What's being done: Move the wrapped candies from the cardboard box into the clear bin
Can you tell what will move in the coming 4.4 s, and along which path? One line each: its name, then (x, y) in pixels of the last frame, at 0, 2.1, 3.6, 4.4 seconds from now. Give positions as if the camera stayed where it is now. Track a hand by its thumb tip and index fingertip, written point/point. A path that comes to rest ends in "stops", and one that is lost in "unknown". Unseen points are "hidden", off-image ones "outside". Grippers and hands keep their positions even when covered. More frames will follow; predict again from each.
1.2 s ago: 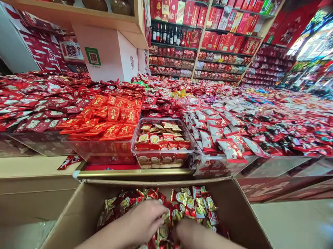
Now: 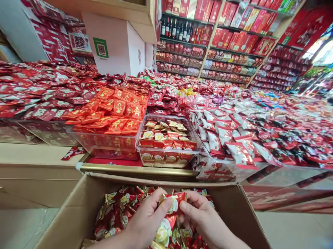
right hand: (180, 203)/(178, 208) (148, 120)/(149, 116) (162, 126)/(161, 127) (157, 124)/(160, 121)

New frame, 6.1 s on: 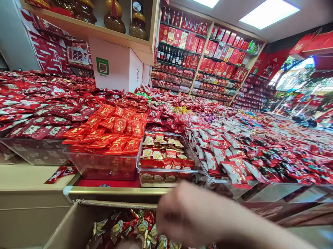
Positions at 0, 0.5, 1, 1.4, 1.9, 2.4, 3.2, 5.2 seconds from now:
red and gold wrapped candy: hidden hidden hidden (159, 235) (169, 233) (175, 236) (159, 183) hidden

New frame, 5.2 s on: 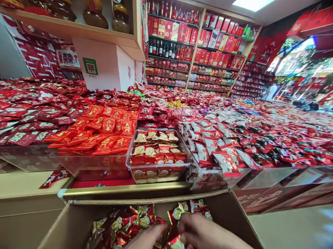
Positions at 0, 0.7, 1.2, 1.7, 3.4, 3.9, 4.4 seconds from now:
red and gold wrapped candy: (175, 243) (164, 223) (163, 222) (172, 162) hidden hidden hidden
left hand: outside/(171, 226) (169, 217)/(170, 233) (166, 217)/(170, 211) unknown
right hand: (183, 237)/(181, 236) (172, 231)/(175, 221) (168, 236)/(165, 220) (177, 170)/(174, 170) unknown

